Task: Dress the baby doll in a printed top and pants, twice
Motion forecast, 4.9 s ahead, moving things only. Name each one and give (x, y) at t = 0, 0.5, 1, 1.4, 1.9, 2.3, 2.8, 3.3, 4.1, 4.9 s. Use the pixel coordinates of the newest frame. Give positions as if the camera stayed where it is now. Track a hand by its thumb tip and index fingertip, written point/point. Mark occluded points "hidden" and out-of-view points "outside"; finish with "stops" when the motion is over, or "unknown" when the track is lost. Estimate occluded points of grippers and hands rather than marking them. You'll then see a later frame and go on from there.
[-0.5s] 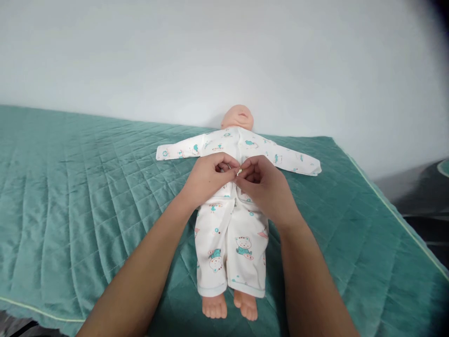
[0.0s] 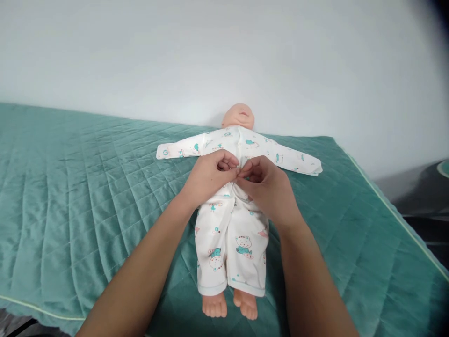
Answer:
white baby top with teal print: (239, 153) (240, 154) (239, 154) (238, 154) (240, 156) (239, 159) (237, 159) (237, 161) stops
left hand: (236, 171)/(239, 166) (233, 171)/(239, 164) (231, 170)/(237, 163) (233, 169)/(238, 160) (230, 166)/(236, 169) (233, 156)/(246, 138) (230, 155)/(243, 140) (231, 155)/(245, 138) (177, 161)/(175, 142) (159, 156)/(160, 141)
right hand: (236, 178)/(244, 174) (239, 170)/(248, 170) (239, 168)/(248, 169) (243, 167)/(244, 171) (257, 158)/(256, 159) (243, 164)/(242, 146) (239, 164)/(238, 146) (243, 161)/(240, 146) (285, 172)/(298, 158) (299, 177)/(313, 165)

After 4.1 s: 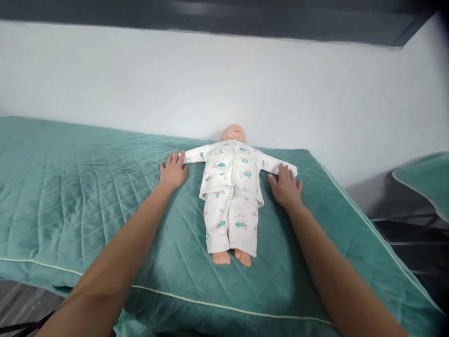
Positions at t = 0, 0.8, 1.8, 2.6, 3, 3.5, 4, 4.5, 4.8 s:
left hand: (187, 166)/(185, 152) (172, 162)/(172, 150) (166, 161)/(168, 155) (166, 187)/(166, 177) (199, 241)/(198, 230) (207, 252)/(211, 244) (198, 255)/(201, 258) (225, 263)/(233, 249) (230, 248)/(234, 242)
right hand: (270, 174)/(280, 164) (282, 178)/(292, 170) (285, 174)/(291, 169) (249, 241)/(250, 223) (227, 249)/(222, 244) (226, 259)/(222, 262) (239, 267)/(235, 252) (249, 255)/(249, 255) (252, 259)/(251, 257)

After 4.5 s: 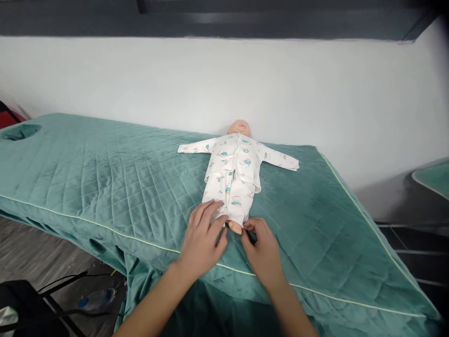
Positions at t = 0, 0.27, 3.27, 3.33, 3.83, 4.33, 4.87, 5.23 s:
bundle of cream printed baby clothes: (7, 318) hidden hidden hidden hidden (320, 212) stops
left hand: (221, 229)/(228, 218) (227, 220)/(231, 216) unknown
right hand: (243, 228)/(243, 228) (245, 231)/(244, 229) (183, 297)/(208, 227) (172, 293)/(211, 202) unknown

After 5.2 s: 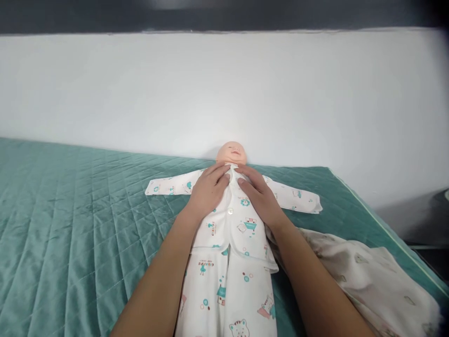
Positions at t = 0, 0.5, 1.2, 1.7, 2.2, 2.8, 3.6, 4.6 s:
left hand: (228, 173)/(233, 166) (227, 174)/(234, 166) (227, 174)/(235, 166) (227, 174)/(236, 168) (229, 174)/(235, 169) (232, 187)/(235, 184) (232, 186)/(230, 187) (232, 185)/(231, 189)
right hand: (240, 180)/(235, 171) (239, 179)/(233, 171) (239, 179)/(231, 164) (239, 179)/(232, 164) (238, 180)/(233, 166) (237, 209)/(236, 187) (236, 208)/(234, 192) (235, 207)/(232, 187)

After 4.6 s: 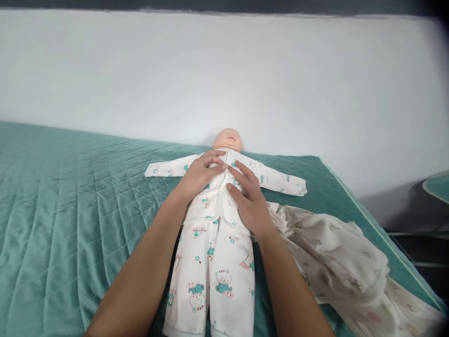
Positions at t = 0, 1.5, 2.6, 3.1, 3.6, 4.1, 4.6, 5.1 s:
right hand: (228, 184)/(226, 167) (235, 178)/(230, 169) (228, 181)/(222, 165) (231, 180)/(222, 169) (230, 179)/(223, 168) (231, 175)/(227, 168) (228, 168)/(227, 171) (228, 167)/(228, 171)

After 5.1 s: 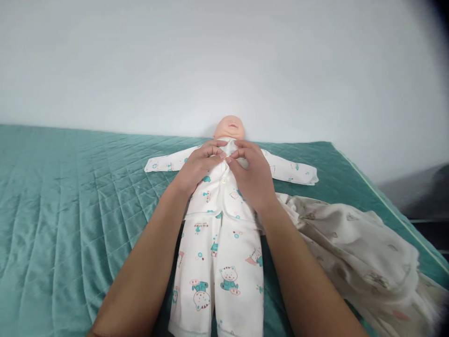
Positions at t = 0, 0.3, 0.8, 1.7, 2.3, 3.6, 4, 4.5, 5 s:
white baby top with teal print: (224, 178) (224, 177) (223, 177) (225, 178) (225, 174) (225, 173) (225, 172) (227, 174) (226, 162)
left hand: (226, 156)/(226, 161) (226, 155)/(224, 161) (224, 158)/(224, 162) (222, 163)/(223, 159) (222, 181)/(224, 182) (227, 182)/(223, 181) (226, 183)/(226, 183) (226, 180)/(223, 181) (208, 163)/(202, 158)
right hand: (231, 157)/(231, 162) (232, 158)/(228, 161) (234, 160)/(231, 166) (234, 179)/(238, 170) (229, 180)/(229, 181) (227, 181)/(227, 182) (223, 180)/(228, 185) (236, 173)/(238, 179) (267, 169)/(268, 172)

